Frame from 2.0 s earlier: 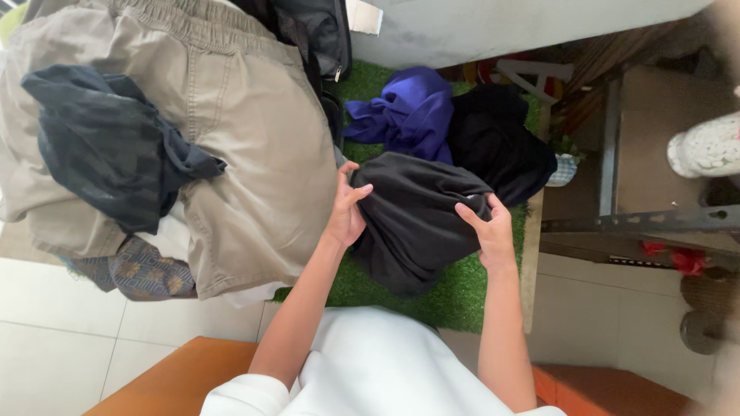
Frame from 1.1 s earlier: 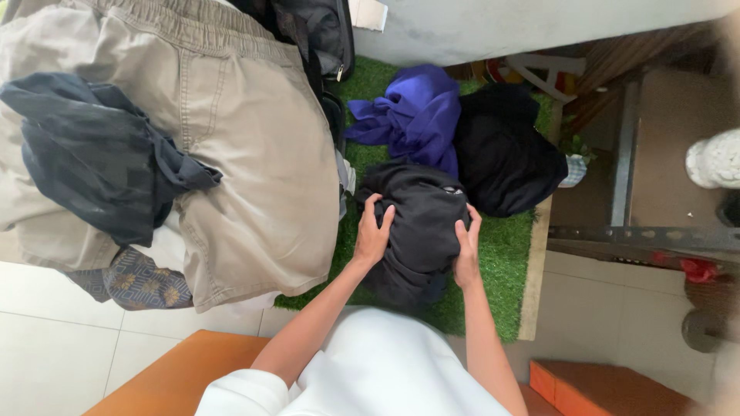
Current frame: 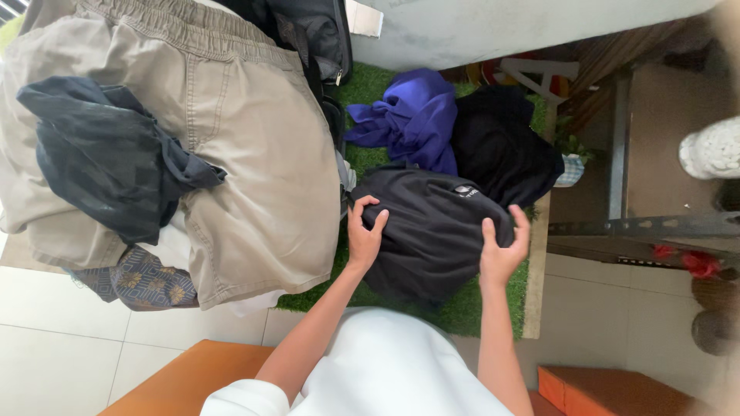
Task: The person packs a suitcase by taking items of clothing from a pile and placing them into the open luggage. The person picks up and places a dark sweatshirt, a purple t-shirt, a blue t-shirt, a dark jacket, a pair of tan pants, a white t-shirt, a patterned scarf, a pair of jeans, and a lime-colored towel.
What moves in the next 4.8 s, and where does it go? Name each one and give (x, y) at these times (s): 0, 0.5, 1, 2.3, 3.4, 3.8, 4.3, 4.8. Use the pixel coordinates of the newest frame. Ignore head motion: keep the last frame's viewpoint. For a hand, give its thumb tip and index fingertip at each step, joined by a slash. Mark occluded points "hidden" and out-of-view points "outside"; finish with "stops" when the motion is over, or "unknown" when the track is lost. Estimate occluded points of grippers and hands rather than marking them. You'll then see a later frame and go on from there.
dark gray printed shirt: (106, 156) (106, 156) (106, 156) (106, 156) (148, 151) (214, 162) (358, 208) (396, 234)
left hand: (386, 212)/(375, 202) (388, 222)/(380, 207) (381, 235)/(367, 211) (183, 167)/(151, 131) (215, 177)/(205, 159) (282, 192)/(273, 171) (385, 227)/(377, 206) (404, 250)/(382, 216)
right hand: (487, 222)/(519, 207) (473, 233)/(479, 222) (441, 229)/(451, 215) (227, 196)/(235, 156) (245, 197)/(253, 175) (305, 204)/(312, 183) (407, 238)/(408, 219) (437, 252)/(438, 234)

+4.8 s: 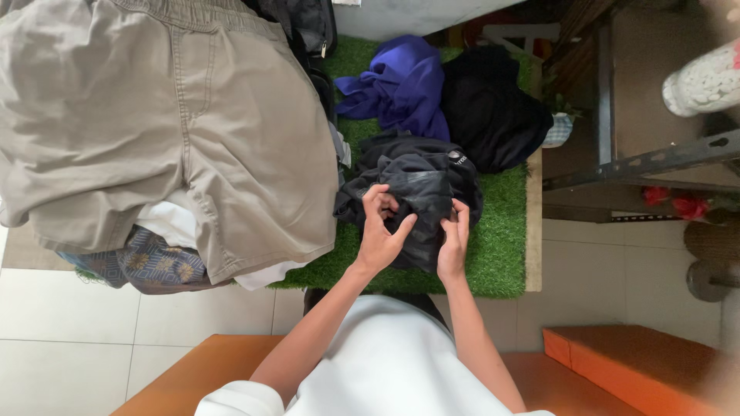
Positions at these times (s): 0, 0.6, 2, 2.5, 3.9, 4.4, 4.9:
dark gray printed shirt: (407, 199) (419, 209) (417, 188) (431, 166) (445, 100) (417, 113) (418, 109)
left hand: (414, 218)/(390, 186) (402, 208)/(395, 205) (387, 167)/(383, 148) (406, 186)/(407, 172) (397, 92)/(404, 73) (394, 138)/(379, 113) (398, 146)/(386, 123)
right hand: (446, 219)/(445, 202) (452, 210)/(462, 185) (456, 179)/(447, 179) (473, 174)/(476, 149) (480, 114)/(506, 70) (449, 150)/(458, 126) (455, 154)/(462, 137)

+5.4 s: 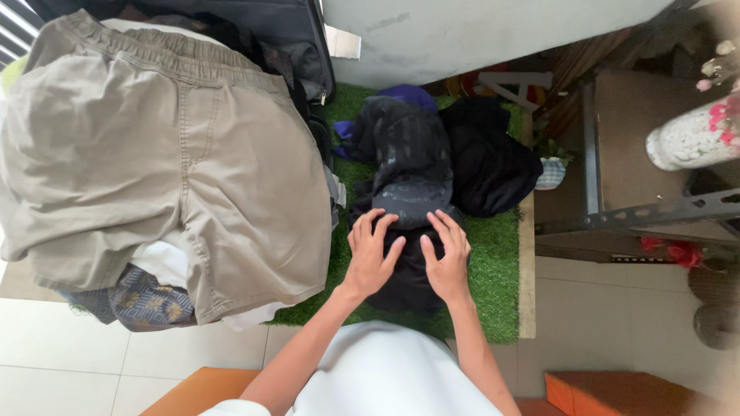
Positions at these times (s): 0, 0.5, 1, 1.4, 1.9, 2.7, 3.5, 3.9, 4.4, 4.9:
tan shorts: (171, 168) (171, 168) (171, 168) (171, 168) (171, 168) (184, 167) (222, 187) (292, 196) (370, 214) (402, 225)
left hand: (399, 240)/(392, 216) (401, 271)/(394, 242) (382, 278)/(383, 258) (319, 261)/(320, 240) (224, 209)/(214, 178) (221, 198)/(221, 191) (298, 214)/(300, 215) (356, 225)/(360, 225) (419, 239)/(421, 231) (392, 208)/(366, 171)
right hand: (424, 239)/(431, 215) (411, 268)/(416, 242) (391, 267)/(393, 247) (337, 252)/(335, 235) (255, 222)/(256, 192) (255, 209)/(259, 204) (320, 213)/(338, 189) (368, 226)/(381, 204) (442, 230)/(436, 223) (477, 221)/(472, 217)

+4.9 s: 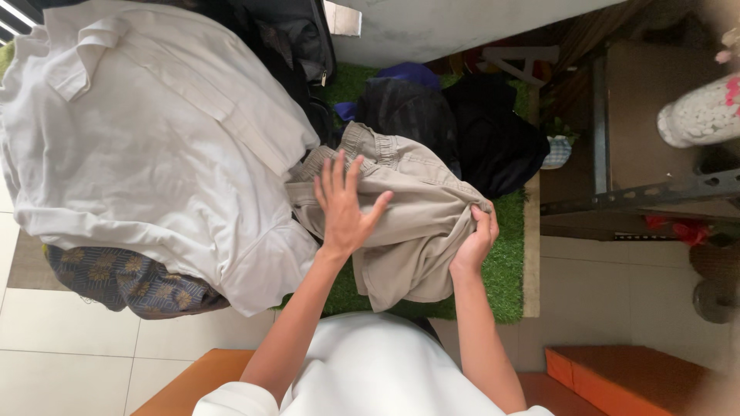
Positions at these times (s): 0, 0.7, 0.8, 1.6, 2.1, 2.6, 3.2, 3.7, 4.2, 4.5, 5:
tan shorts: (399, 214) (413, 223) (413, 224) (420, 229) (416, 229) (415, 237) (416, 238) (450, 235) stops
left hand: (388, 196)/(360, 159) (429, 233)/(404, 191) (428, 229)/(403, 190) (421, 233)/(383, 198) (424, 228)/(404, 186) (420, 232)/(394, 196) (418, 236)/(391, 204) (392, 241)/(386, 214) (345, 240)/(346, 217) (314, 234)/(313, 211) (226, 197)/(221, 163)
right hand: (475, 208)/(470, 204) (480, 213)/(479, 204) (463, 227)/(480, 210) (479, 211)/(481, 194) (465, 214)/(475, 195) (453, 217)/(462, 198) (460, 222)/(475, 203) (407, 223)/(416, 203) (351, 222)/(353, 209) (321, 216)/(321, 203) (250, 198)/(255, 172)

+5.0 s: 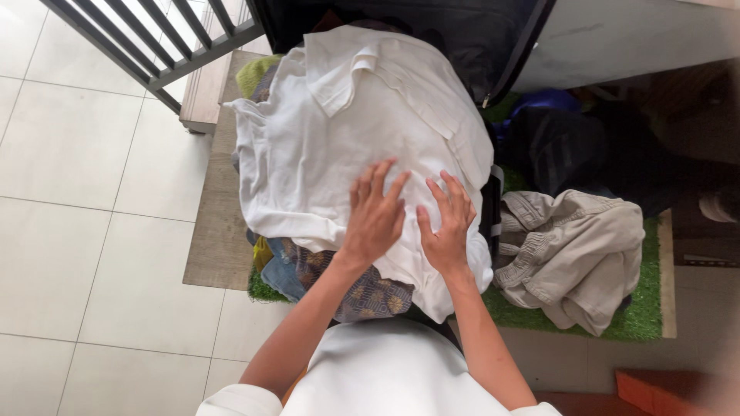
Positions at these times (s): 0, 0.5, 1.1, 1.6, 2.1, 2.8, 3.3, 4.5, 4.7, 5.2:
white t-shirt: (368, 162) (368, 162) (368, 158) (370, 163) (407, 188) (500, 233) (536, 243) (594, 218) (600, 198) (617, 154)
left hand: (401, 206)/(406, 174) (389, 189)/(390, 167) (389, 188)/(390, 183) (409, 187)/(408, 187) (485, 225)/(483, 202) (554, 245)/(538, 251) (620, 255)/(611, 252) (602, 199)/(587, 193) (604, 172)/(595, 167) (611, 126)/(604, 127)
right hand: (422, 209)/(429, 184) (410, 200)/(414, 179) (421, 196)/(417, 191) (445, 198)/(440, 203) (515, 212)/(504, 215) (563, 228)/(544, 217) (544, 244)/(538, 232) (658, 210)/(638, 182) (655, 188)/(639, 161) (661, 141)/(649, 116)

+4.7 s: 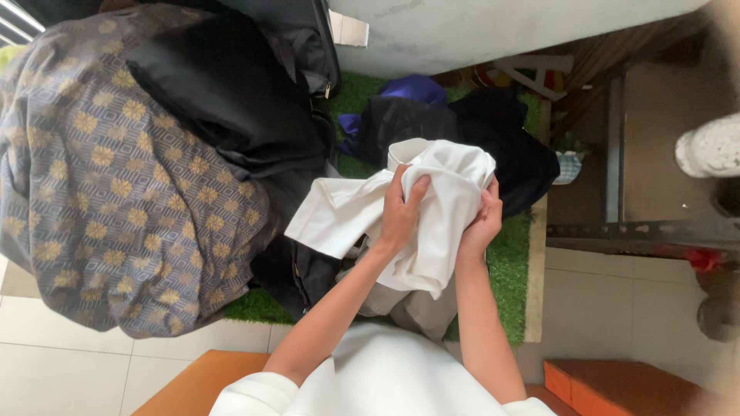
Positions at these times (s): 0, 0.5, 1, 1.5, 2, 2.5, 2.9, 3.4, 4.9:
white t-shirt: (419, 208) (437, 161) (425, 170) (430, 154) (419, 163) stops
long black garment: (264, 133) (264, 133) (264, 133) (264, 133) (264, 133) (264, 133) (264, 133) (264, 133) (294, 171)
left hand: (426, 179)/(428, 172) (434, 128)/(437, 128) (417, 147)/(406, 135) (421, 168)/(408, 146) (381, 238)/(376, 218) (333, 298)/(335, 290) (310, 305)/(313, 296) (298, 261)/(299, 236) (296, 189)/(312, 182)
right hand: (487, 194)/(480, 163) (495, 142)/(491, 113) (454, 161)/(472, 148) (463, 168)/(484, 152) (396, 229)/(399, 211) (335, 302)/(337, 287) (314, 310)/(317, 294) (306, 277)/(309, 261) (341, 176)/(345, 167)

